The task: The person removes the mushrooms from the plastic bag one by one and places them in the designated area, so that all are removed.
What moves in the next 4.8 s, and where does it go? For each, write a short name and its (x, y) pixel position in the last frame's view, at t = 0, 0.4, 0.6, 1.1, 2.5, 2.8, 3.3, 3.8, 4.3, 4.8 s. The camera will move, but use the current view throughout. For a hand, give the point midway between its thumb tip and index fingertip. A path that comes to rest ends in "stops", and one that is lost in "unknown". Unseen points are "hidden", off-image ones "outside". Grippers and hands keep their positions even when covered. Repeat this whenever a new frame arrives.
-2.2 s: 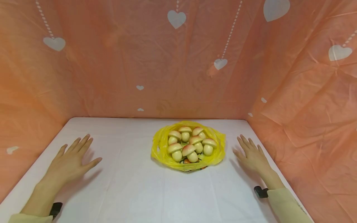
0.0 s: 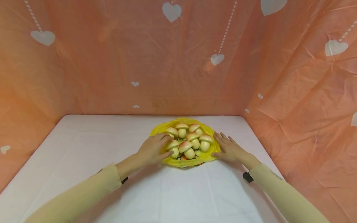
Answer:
cream mushroom with reddish cap: (173, 149) (174, 149) (174, 149) (174, 149) (171, 143) (164, 140) (146, 133) (127, 133) (107, 135) (88, 135)
left hand: (171, 147) (174, 149) (175, 149) (174, 150) (170, 145) (163, 142) (145, 135) (125, 135) (106, 137) (88, 136)

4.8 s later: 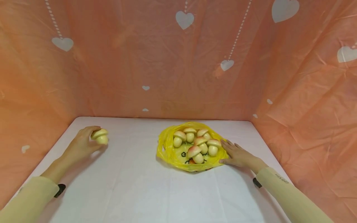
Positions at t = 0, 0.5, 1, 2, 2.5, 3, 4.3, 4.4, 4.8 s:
left hand: (100, 137) (93, 138) (93, 139) (92, 136) (103, 128) (129, 126) (173, 135) (174, 135) (177, 139)

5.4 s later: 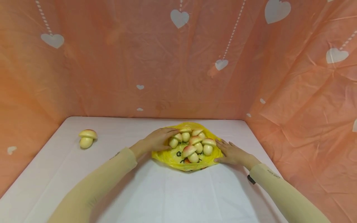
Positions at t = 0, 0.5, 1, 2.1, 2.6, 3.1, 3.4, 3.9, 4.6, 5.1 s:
cream mushroom with reddish cap: (175, 140) (175, 139) (175, 131) (144, 126) (125, 129) (110, 131) (107, 135) (106, 138) stops
left hand: (174, 140) (174, 139) (172, 132) (140, 127) (122, 130) (108, 132) (106, 136) (104, 138) stops

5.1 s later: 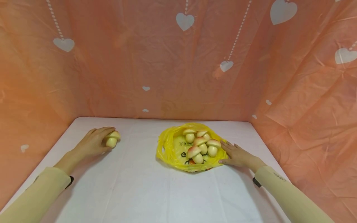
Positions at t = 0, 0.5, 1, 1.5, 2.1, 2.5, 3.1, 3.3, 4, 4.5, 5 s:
cream mushroom with reddish cap: (196, 154) (196, 154) (196, 154) (196, 154) (196, 154) (196, 155) (196, 155) (196, 155) (196, 155) (193, 151) (186, 143)
left hand: (110, 139) (116, 136) (137, 130) (164, 134) (187, 147) (193, 154) (196, 153) (197, 153) (197, 154) (194, 152) (184, 144)

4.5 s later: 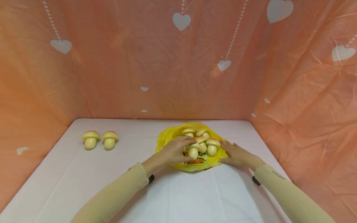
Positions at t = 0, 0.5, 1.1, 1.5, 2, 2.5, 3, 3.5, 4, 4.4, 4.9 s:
cream mushroom with reddish cap: (192, 151) (185, 143) (166, 137) (155, 136) (145, 136) (135, 137) (129, 138) (127, 139) stops
left hand: (193, 151) (183, 144) (165, 138) (154, 137) (143, 136) (133, 136) (128, 137) (125, 139) (125, 140) (125, 140) (129, 137)

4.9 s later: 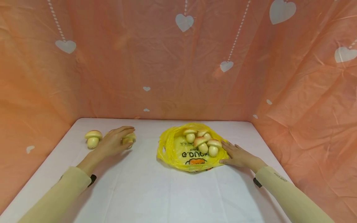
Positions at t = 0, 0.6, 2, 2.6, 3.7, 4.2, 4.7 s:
left hand: (131, 137) (147, 132) (192, 138) (199, 141) stops

